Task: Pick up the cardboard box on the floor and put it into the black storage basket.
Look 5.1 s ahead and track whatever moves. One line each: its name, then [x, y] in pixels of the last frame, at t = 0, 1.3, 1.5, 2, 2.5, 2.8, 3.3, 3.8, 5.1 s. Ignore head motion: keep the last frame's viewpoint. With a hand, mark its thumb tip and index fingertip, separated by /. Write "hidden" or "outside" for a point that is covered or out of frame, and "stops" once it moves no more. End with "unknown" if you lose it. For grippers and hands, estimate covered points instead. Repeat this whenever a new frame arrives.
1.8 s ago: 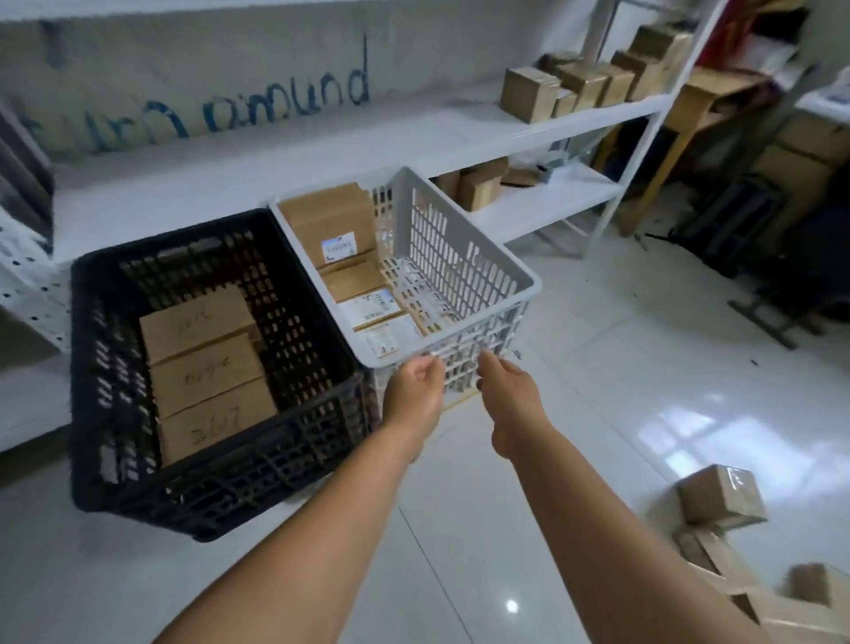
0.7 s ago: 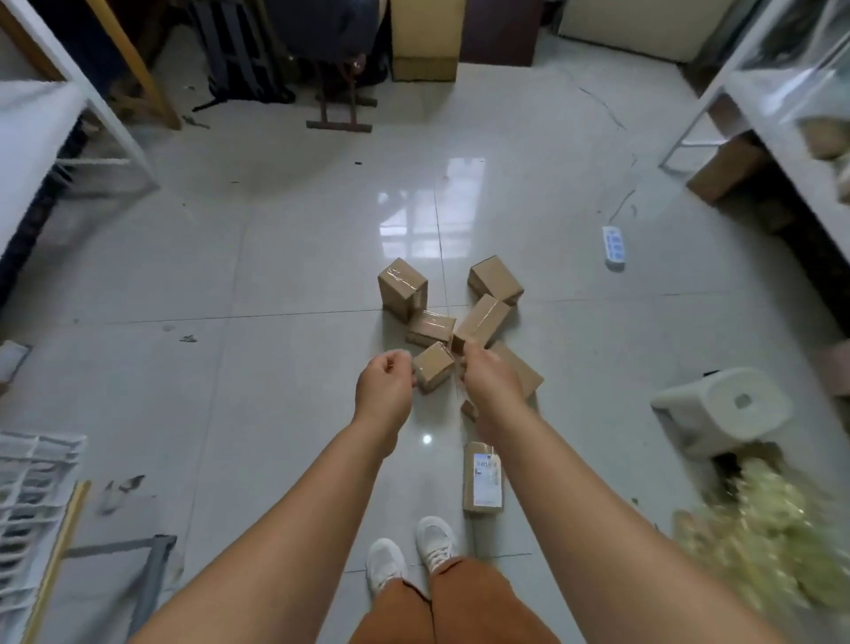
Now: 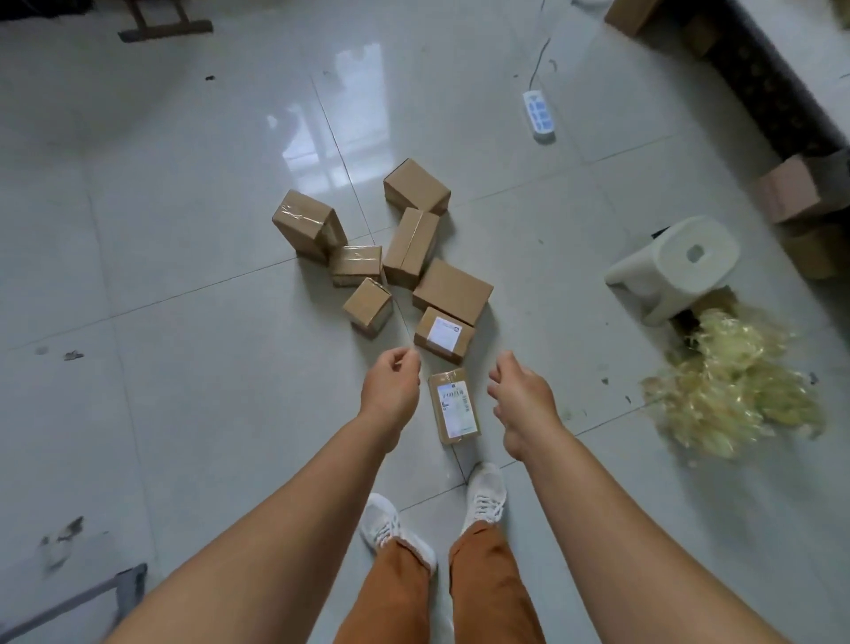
cardboard box marked 2613: [453, 405] [456, 406] [457, 403] [460, 351] [382, 301] [277, 313] outside hidden hidden
left hand: [411, 348]/[414, 346] [453, 376]/[443, 364] [435, 364]/[438, 377] [383, 319]/[409, 324] [216, 277]/[288, 277] [111, 324]/[156, 329] outside unknown
right hand: [503, 360]/[494, 375] [481, 411]/[473, 422] [492, 396]/[488, 410] [535, 335]/[512, 349] [503, 232]/[457, 270] [387, 222]/[373, 245] outside unknown

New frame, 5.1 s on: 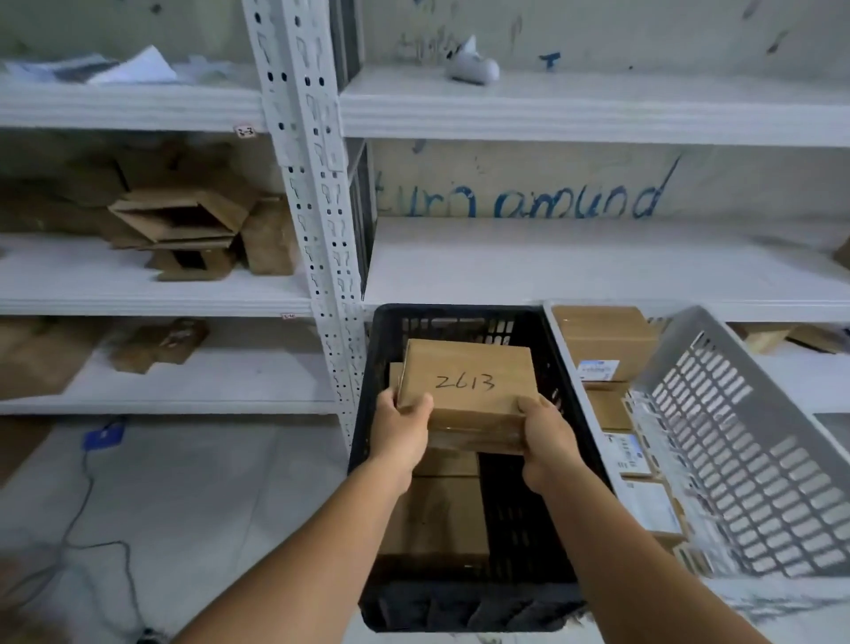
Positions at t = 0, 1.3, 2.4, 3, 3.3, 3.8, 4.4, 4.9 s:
cardboard box marked 2613: [467, 393] [434, 347] [458, 407] hidden hidden hidden hidden hidden
left hand: [426, 391]/[403, 382] [428, 369]/[412, 375] [765, 589]/[755, 592] outside unknown
right hand: [517, 402]/[507, 397] [465, 368]/[478, 364] outside/[809, 637] outside unknown

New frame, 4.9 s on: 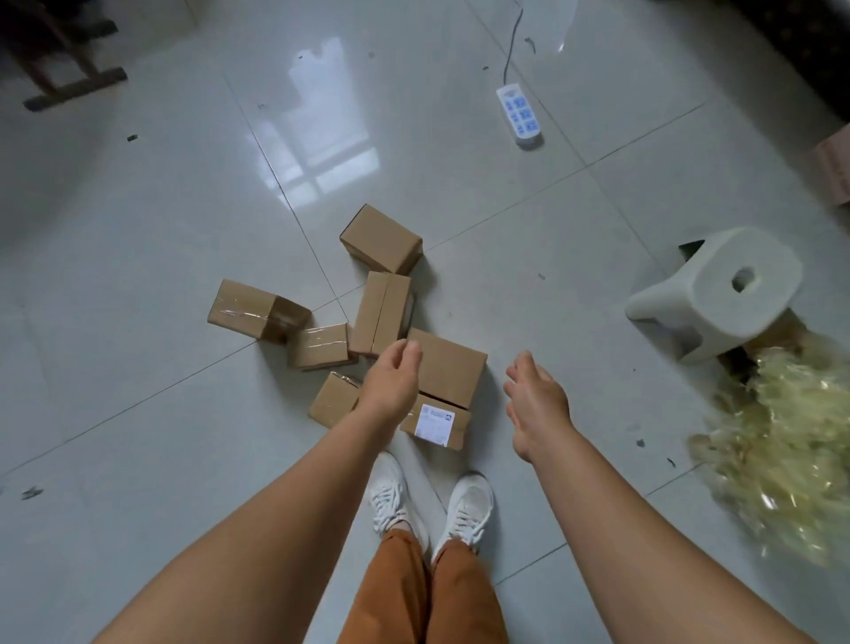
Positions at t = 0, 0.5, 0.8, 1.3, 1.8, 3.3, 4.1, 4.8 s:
wide cardboard box with shipping label and handwriting: [448, 368] [448, 368] [441, 367] [453, 353] [470, 328] hidden hidden hidden
left hand: [413, 342]/[420, 343] [442, 361]/[425, 340] [444, 367]/[429, 342] [441, 343]/[408, 323] [424, 303]/[419, 316] unknown
right hand: [520, 356]/[506, 362] [484, 364]/[493, 363] [464, 367]/[486, 360] [479, 343]/[499, 339] [528, 304]/[531, 317] outside unknown

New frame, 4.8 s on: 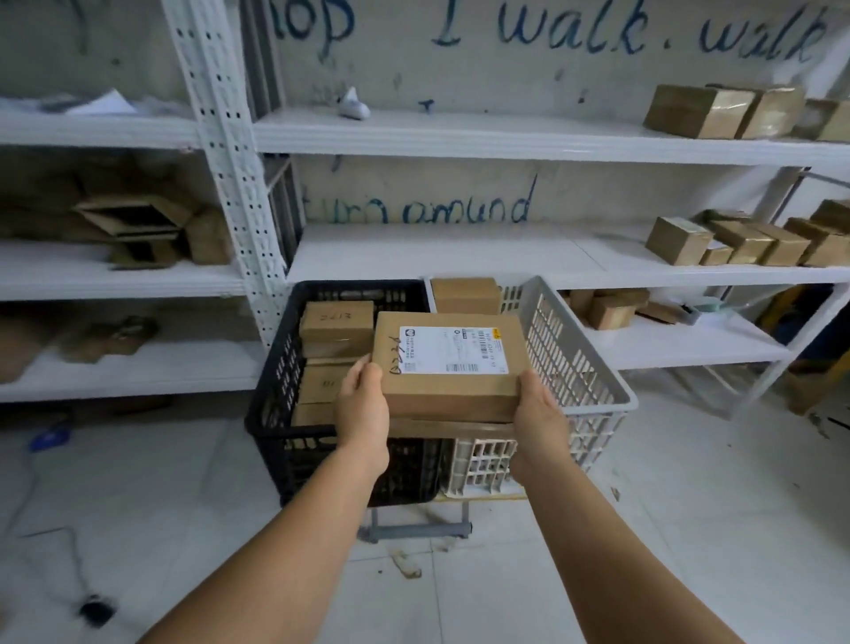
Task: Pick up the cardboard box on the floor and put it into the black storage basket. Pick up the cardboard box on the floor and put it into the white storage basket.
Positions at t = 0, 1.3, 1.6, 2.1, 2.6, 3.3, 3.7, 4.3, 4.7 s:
wide cardboard box with shipping label and handwriting: [449, 370] [354, 355] [348, 354] [337, 351] [335, 346] [353, 355] [353, 355] hidden hidden
left hand: [371, 366]/[375, 351] [348, 360]/[326, 343] [338, 365]/[323, 345] [330, 367]/[323, 342] [344, 353]/[326, 337] [487, 347]/[479, 344] [593, 406]/[595, 410] [779, 619]/[786, 635] outside
right hand: [530, 370]/[511, 372] [389, 360]/[388, 360] [378, 368]/[386, 365] [372, 366]/[375, 357] [371, 349]/[388, 352] [523, 358]/[514, 364] [642, 434]/[623, 433] outside outside

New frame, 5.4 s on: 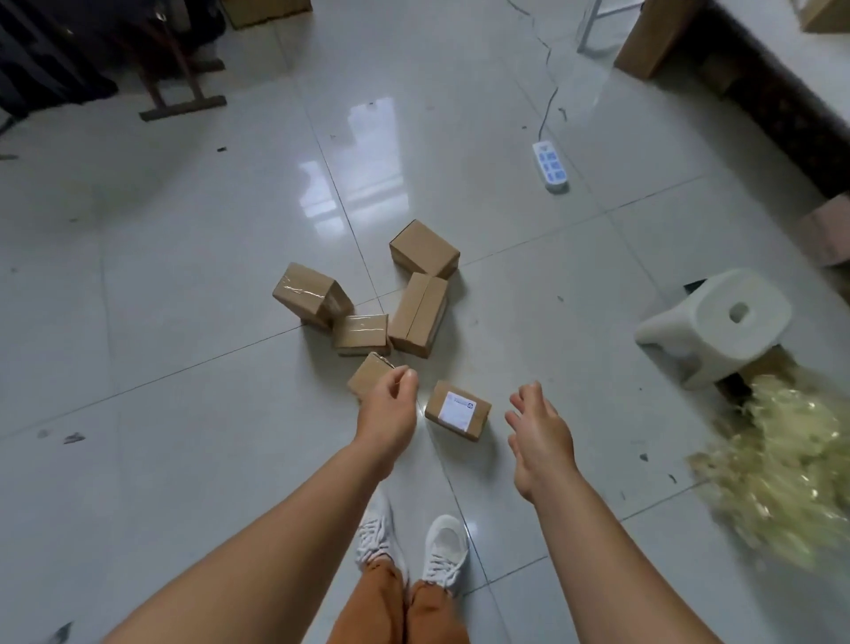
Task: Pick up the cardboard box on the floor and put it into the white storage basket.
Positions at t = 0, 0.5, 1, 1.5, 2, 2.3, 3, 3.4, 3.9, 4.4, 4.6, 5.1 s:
small cardboard box with white label: [458, 410] [458, 410] [460, 408] [463, 366] [432, 299] [346, 264] outside hidden hidden hidden hidden outside
left hand: [409, 368]/[415, 364] [428, 380]/[421, 375] [436, 387]/[440, 396] [420, 329]/[427, 347] [322, 240]/[369, 274] [163, 213]/[235, 241] outside unknown
right hand: [524, 388]/[511, 398] [496, 401]/[490, 405] [488, 401]/[487, 406] [515, 360]/[502, 367] [526, 271]/[495, 284] [456, 210]/[435, 249] outside unknown

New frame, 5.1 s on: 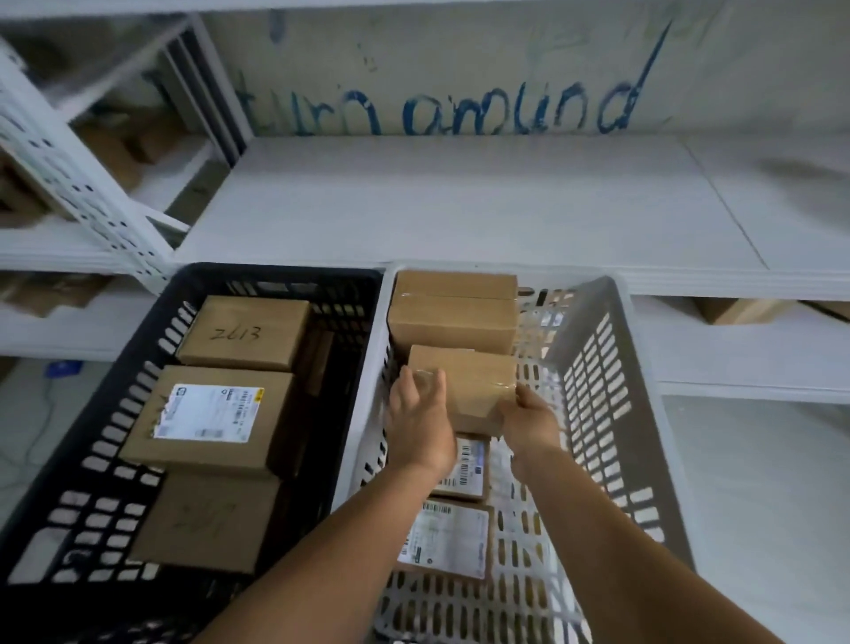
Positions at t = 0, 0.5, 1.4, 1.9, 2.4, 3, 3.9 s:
left hand: [423, 425]/[436, 361] [430, 417]/[422, 355] outside/[650, 634] outside unknown
right hand: [509, 404]/[511, 384] [491, 386]/[493, 369] outside unknown

